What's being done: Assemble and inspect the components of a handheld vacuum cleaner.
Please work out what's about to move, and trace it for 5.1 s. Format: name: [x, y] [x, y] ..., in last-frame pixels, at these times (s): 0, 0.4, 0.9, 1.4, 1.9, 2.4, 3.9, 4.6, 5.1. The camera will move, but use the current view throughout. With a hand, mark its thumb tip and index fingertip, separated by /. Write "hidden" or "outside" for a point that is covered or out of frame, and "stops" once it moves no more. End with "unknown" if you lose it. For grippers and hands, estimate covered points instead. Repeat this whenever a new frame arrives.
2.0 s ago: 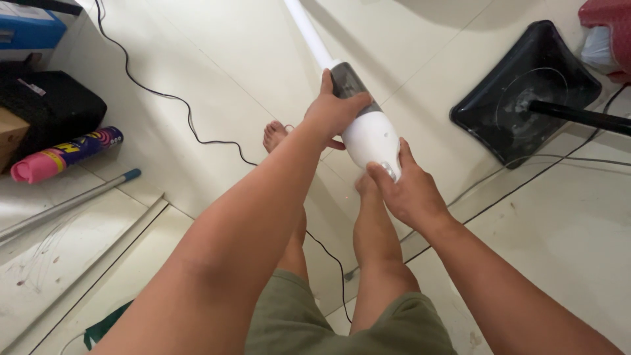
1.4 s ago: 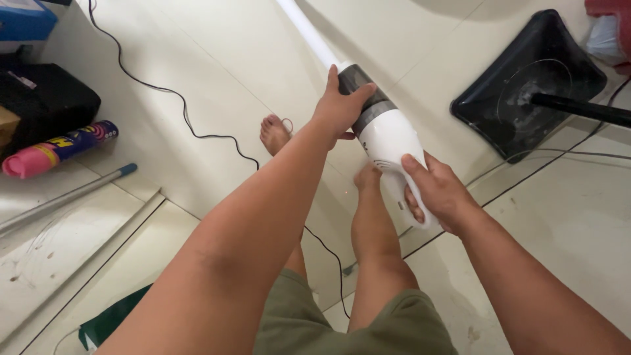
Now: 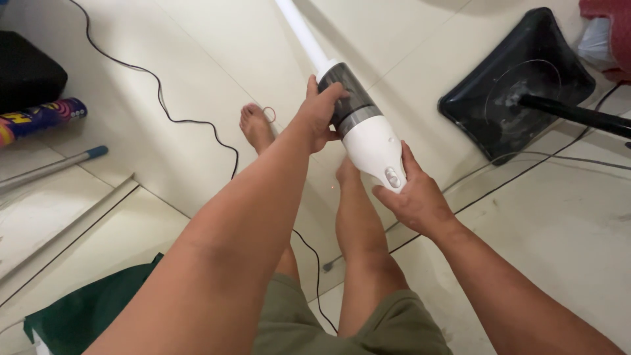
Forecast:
white handheld vacuum body with tube: [349, 99] [359, 109] [364, 97] [362, 82] [365, 77] [381, 85] [328, 127] [334, 162] [337, 169]
white vacuum floor head with red strip: hidden outside outside outside outside outside [260, 32] [295, 68] [299, 84]
left hand: [345, 93]/[312, 76] [334, 67]/[334, 75] [246, 21]/[262, 30] [275, 15]/[266, 18] outside outside [284, 64]/[291, 41] [313, 117]/[326, 96] [328, 139]/[340, 117]
right hand: [376, 190]/[405, 138] [420, 190]/[413, 150] [448, 150]/[437, 156] [428, 114]/[424, 120] [434, 112]/[434, 116] [451, 112]/[457, 110] [289, 51]/[289, 37] [315, 102]/[316, 69] [333, 114]/[331, 94]

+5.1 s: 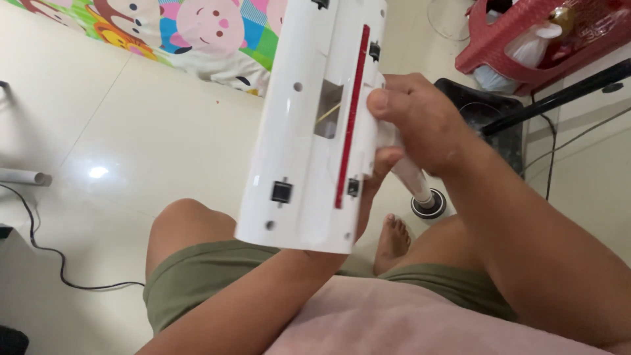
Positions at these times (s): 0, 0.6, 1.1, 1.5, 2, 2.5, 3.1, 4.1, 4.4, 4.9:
white handheld vacuum body with tube: [418, 187] [411, 188] [399, 195] [402, 212] [391, 185] [389, 186] hidden [385, 185] [368, 171] [375, 187]
white vacuum floor head with red strip: [315, 110] [318, 110] [278, 96] [273, 100] [267, 94] [265, 94] [266, 99] [236, 91] [241, 88] [230, 81]
left hand: [385, 149]/[379, 129] [373, 142]/[370, 124] [327, 138]/[334, 120] [314, 143]/[318, 121] [308, 141]/[311, 128] [306, 141]/[310, 130] [307, 148]/[315, 128] [267, 119]/[269, 98] [276, 107]/[272, 91] [258, 99]/[259, 87]
right hand: [377, 100]/[354, 115] [372, 93]/[350, 106] [300, 121]/[303, 77] [294, 100]/[299, 85] [332, 54]/[318, 86] [315, 65]/[306, 79] [276, 109]/[307, 65] [315, 149]/[300, 125] [307, 139]/[297, 121] [299, 149]/[294, 135]

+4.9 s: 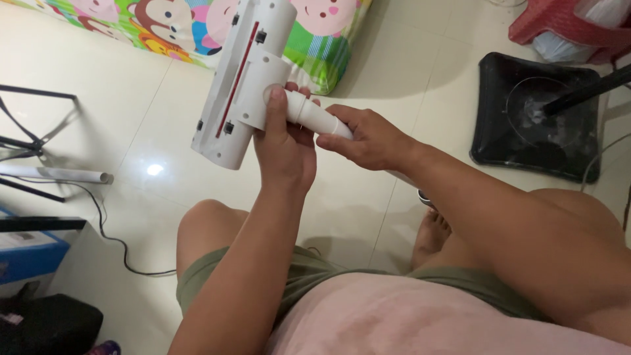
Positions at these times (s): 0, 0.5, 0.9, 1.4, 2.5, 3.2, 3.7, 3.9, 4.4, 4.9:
white handheld vacuum body with tube: [404, 179] [398, 182] [359, 166] [387, 187] [343, 148] [318, 138] stops
white vacuum floor head with red strip: [246, 77] [246, 89] [227, 100] [232, 84] [186, 99] [241, 53] [251, 60] [262, 69] [245, 77] [233, 78]
left hand: [274, 93]/[277, 80] [282, 88]/[283, 91] [280, 91]/[275, 95] [278, 91]/[278, 98] [243, 78]/[242, 88] [200, 62]/[198, 64] [209, 85]/[263, 68] [228, 100]/[276, 82] [218, 109]/[257, 87] [208, 110]/[248, 89]
right hand: [321, 142]/[317, 127] [325, 163]/[324, 156] [308, 153]/[318, 151] [320, 163]/[318, 158] [313, 145]/[317, 139] [312, 149]/[315, 141] [317, 152]/[321, 146] stops

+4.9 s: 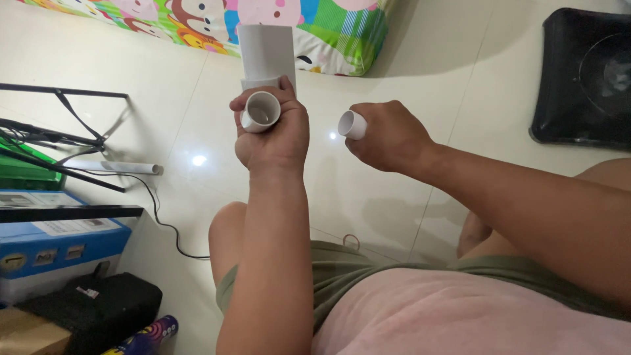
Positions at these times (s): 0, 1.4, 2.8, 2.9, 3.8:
white handheld vacuum body with tube: [356, 126] [374, 148] [418, 183] [421, 180] [430, 184]
white vacuum floor head with red strip: [266, 64] [238, 83] [258, 93] [260, 89] [259, 85]
left hand: [242, 100]/[282, 75] [269, 83]/[292, 97] [291, 97]/[309, 111] [292, 95]/[312, 110] [291, 89]/[290, 67]
right hand: [351, 138]/[355, 133] [330, 149]/[333, 138] [337, 164]/[340, 154] [335, 164]/[339, 154] [362, 171]/[370, 169]

